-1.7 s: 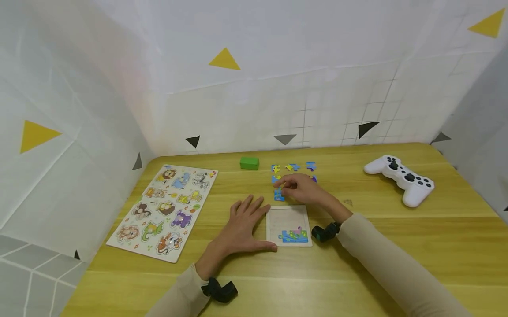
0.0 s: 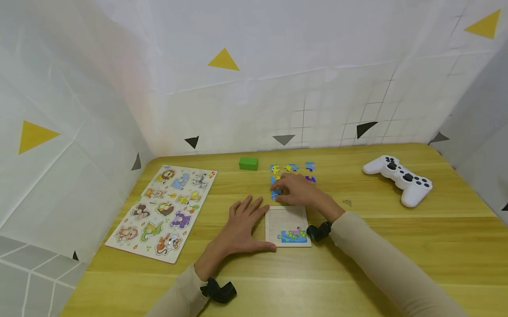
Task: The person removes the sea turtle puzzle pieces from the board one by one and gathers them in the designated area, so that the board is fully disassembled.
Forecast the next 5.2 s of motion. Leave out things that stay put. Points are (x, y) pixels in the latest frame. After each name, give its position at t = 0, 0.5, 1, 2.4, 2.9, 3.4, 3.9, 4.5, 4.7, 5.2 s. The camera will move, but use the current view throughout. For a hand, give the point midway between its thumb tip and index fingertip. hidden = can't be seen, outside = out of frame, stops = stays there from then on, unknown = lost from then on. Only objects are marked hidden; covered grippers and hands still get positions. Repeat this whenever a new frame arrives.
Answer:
right hand: (278, 196) (278, 195) (279, 194) (294, 228) (291, 233) (292, 233) (292, 236) stops

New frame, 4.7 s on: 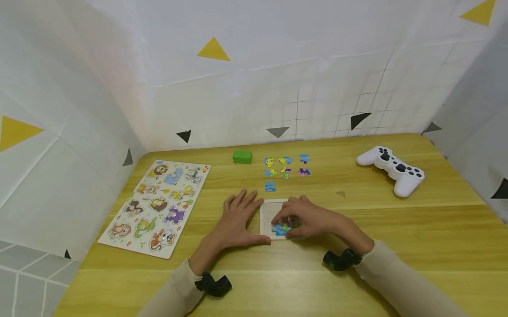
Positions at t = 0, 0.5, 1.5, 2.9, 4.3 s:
blue and green edge puzzle piece: (281, 229) (281, 228) (281, 229) (285, 215) (288, 188)
right hand: (285, 232) (284, 231) (284, 232) (289, 217) (293, 189)

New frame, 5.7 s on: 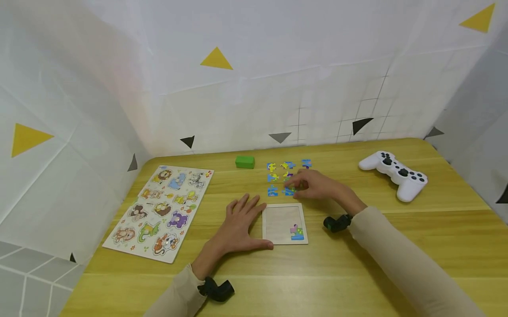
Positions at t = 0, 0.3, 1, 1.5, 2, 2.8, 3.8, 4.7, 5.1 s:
right hand: (294, 192) (297, 194) (298, 213) (296, 223) (296, 234) (299, 237) (299, 238) (298, 235) (301, 226)

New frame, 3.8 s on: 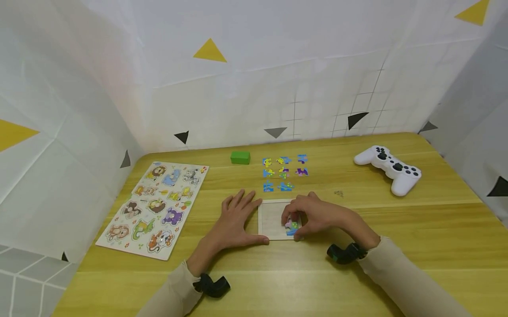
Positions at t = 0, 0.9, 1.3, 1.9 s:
pink, green and blue corner puzzle piece: (292, 227) (291, 226) (294, 218) (303, 200)
right hand: (295, 233) (294, 230) (297, 221) (307, 202)

